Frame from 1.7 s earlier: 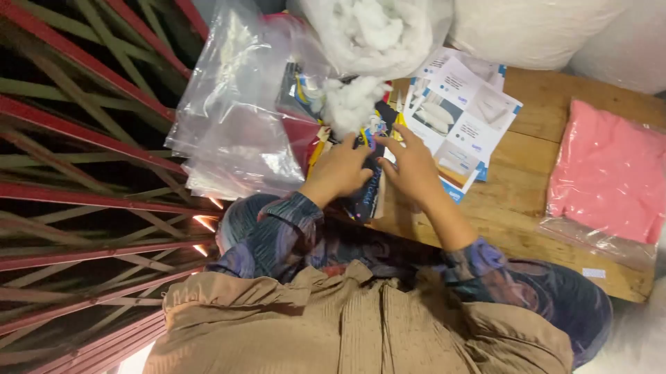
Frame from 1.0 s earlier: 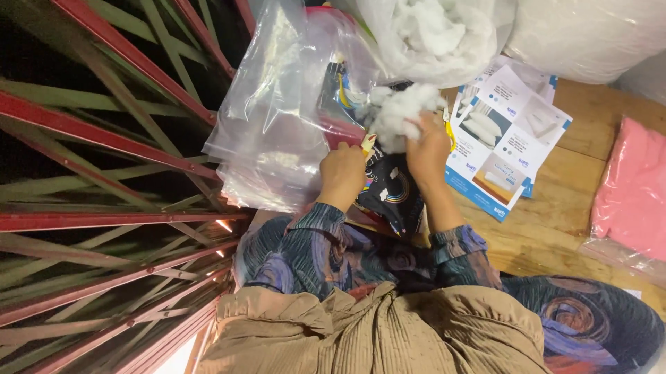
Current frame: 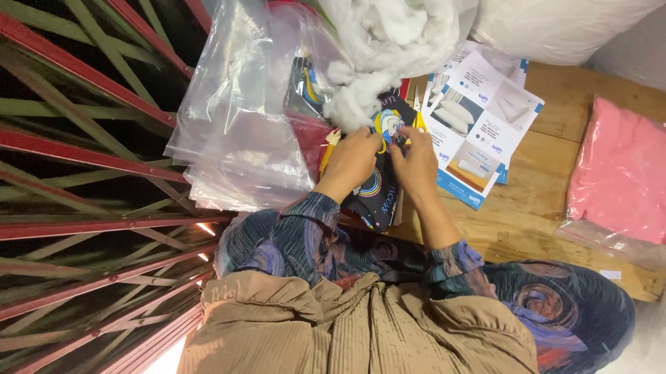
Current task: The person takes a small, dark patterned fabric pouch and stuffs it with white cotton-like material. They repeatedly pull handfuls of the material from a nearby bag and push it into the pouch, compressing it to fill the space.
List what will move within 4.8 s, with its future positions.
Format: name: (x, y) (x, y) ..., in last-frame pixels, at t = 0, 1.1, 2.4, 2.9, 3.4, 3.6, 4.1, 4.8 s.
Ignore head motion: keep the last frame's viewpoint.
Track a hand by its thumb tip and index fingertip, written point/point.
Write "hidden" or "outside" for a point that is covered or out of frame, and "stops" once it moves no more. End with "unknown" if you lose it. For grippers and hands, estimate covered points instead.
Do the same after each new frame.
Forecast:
black unicorn-print fabric pouch: (381, 161) (383, 158) (515, 132) (456, 170) (445, 181) (444, 162) (507, 144) (488, 159)
left hand: (372, 156)/(375, 148) (395, 141)/(391, 149) (457, 112)/(440, 115) (428, 160)/(445, 136) (427, 146)/(451, 133) (409, 116)/(424, 95) (428, 105)/(440, 89) (436, 109)/(444, 108)
right hand: (392, 148)/(399, 130) (401, 138)/(393, 137) (532, 165)/(557, 108) (430, 209)/(415, 194) (508, 124)/(458, 131) (491, 138)/(471, 144) (578, 124)/(577, 121) (553, 132)/(594, 98)

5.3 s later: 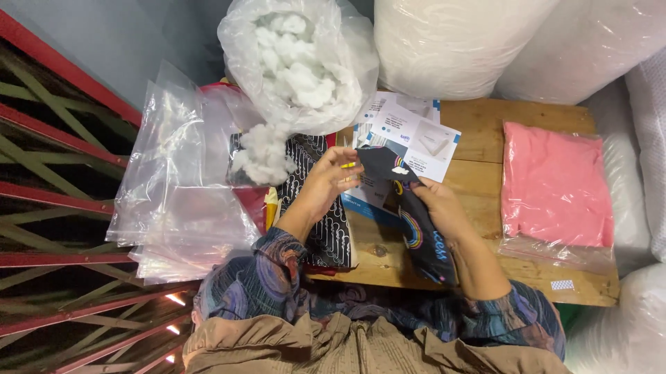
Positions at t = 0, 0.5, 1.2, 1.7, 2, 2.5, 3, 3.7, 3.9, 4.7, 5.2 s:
black unicorn-print fabric pouch: (411, 206) (468, 221) (397, 176) (395, 171) (392, 168) (391, 175) (383, 171) (381, 166) (377, 166) (397, 203) (385, 208)
left hand: (350, 169)/(355, 152) (370, 199)/(369, 190) (352, 168)/(355, 164) (334, 148)/(341, 150) (371, 179)/(376, 171) (401, 208)/(396, 182) (377, 194)/(370, 160) (390, 190)/(393, 178) (392, 195)/(391, 186) (389, 215)/(396, 216) (385, 187)/(383, 170)
right hand: (411, 186)/(401, 183) (487, 170)/(475, 157) (389, 221)/(388, 176) (417, 193)/(404, 178) (419, 189)/(413, 170) (397, 201)/(387, 176) (394, 226)/(392, 184) (414, 188)/(404, 183) (417, 186)/(407, 181) (449, 170)/(440, 165) (411, 187)/(415, 164)

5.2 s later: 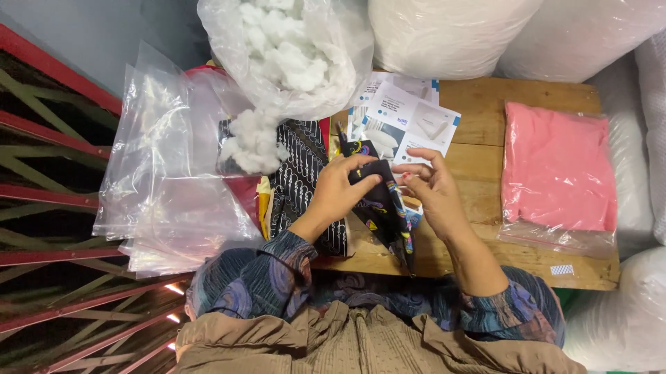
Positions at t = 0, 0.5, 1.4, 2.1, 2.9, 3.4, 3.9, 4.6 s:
black unicorn-print fabric pouch: (380, 199) (382, 203) (367, 191) (368, 175) (438, 141) (402, 165) (396, 176) (390, 178)
left hand: (379, 178)/(377, 160) (381, 180)/(378, 176) (344, 148)/(349, 153) (341, 145)/(345, 146) (371, 182)/(377, 170) (351, 184)/(361, 169) (354, 182)/(370, 175) (364, 175)/(369, 171)
right hand: (406, 177)/(410, 153) (389, 188)/(390, 174) (396, 189)/(388, 189) (406, 192)/(403, 169) (476, 144)/(473, 144) (454, 160)/(488, 119) (424, 175)/(426, 169) (417, 200)/(390, 179)

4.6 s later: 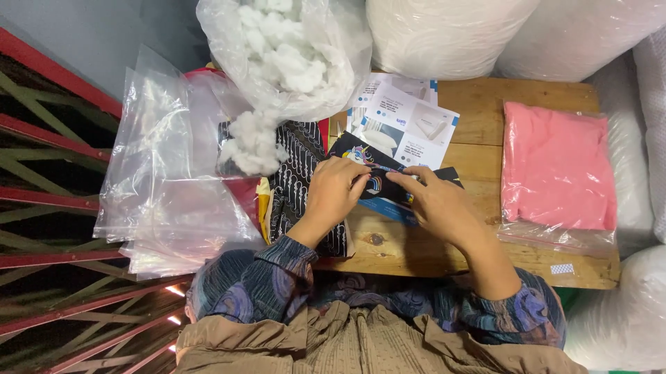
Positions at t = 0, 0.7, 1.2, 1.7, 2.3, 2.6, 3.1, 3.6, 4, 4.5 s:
black unicorn-print fabric pouch: (390, 179) (385, 180) (387, 163) (387, 171) (386, 184) (399, 183) (390, 178) (392, 182) (393, 181) (386, 179)
left hand: (364, 175)/(369, 172) (365, 177)/(356, 182) (345, 185)/(340, 166) (371, 180)/(373, 180) (371, 198)/(362, 171) (357, 177)/(359, 170) (374, 198)/(366, 155) (355, 176)/(355, 167) (369, 188)/(373, 155) (350, 190)/(356, 166)
right hand: (417, 200)/(390, 179) (410, 183)/(407, 182) (409, 207)/(404, 165) (429, 179)/(415, 158) (422, 176)/(419, 162) (455, 168)/(433, 149) (425, 179)/(416, 149) (418, 200)/(413, 153) (429, 178)/(422, 171) (415, 188)/(407, 152)

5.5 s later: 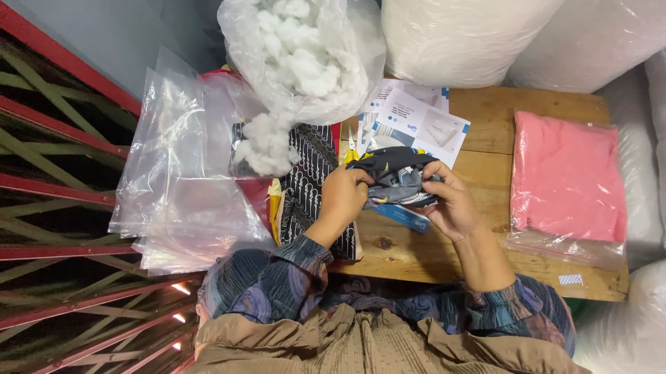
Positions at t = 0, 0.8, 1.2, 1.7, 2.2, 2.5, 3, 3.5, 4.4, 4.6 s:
black unicorn-print fabric pouch: (395, 178) (406, 177) (392, 182) (399, 182) (392, 181) (389, 194) (389, 199) (384, 198) (389, 205) (389, 205)
left hand: (362, 183)/(371, 181) (383, 196)/(388, 190) (360, 193)/(360, 175) (379, 187)/(384, 173) (359, 196)/(361, 179) (373, 206)/(365, 199) (362, 205)/(364, 188) (366, 203)/(363, 187) (265, 160)/(255, 134) (275, 155)/(274, 140)
right hand: (424, 185)/(425, 176) (428, 193)/(432, 191) (430, 194)/(428, 183) (427, 198)/(427, 192) (417, 194)/(422, 186) (409, 207)/(411, 195) (412, 208)/(411, 194) (399, 211)/(394, 180) (276, 163)/(269, 145) (287, 158)/(283, 155)

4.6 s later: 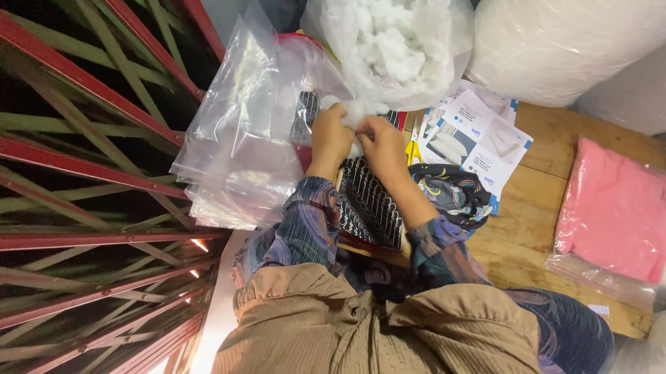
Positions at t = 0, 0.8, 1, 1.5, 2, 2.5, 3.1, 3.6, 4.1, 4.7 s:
large clump of white stuffing: (352, 119) (485, 155) (472, 159) (463, 163) (468, 178) (460, 190) (461, 198) (453, 198) (458, 202) (444, 193)
left hand: (345, 130)/(346, 115) (418, 149)/(427, 116) (472, 179)/(447, 142) (444, 163)/(451, 159) (431, 166)/(448, 162) (442, 197)/(456, 179) (434, 200)/(453, 185) (430, 209)/(439, 204) (442, 207)/(450, 189) (398, 144)/(396, 121)
right hand: (361, 135)/(359, 131) (493, 173)/(497, 170) (476, 175)/(480, 174) (495, 176)/(509, 153) (497, 185)/(502, 169) (478, 201)/(472, 187) (481, 206)/(476, 189) (467, 211)/(460, 208) (469, 212)/(468, 199) (447, 174)/(445, 161)

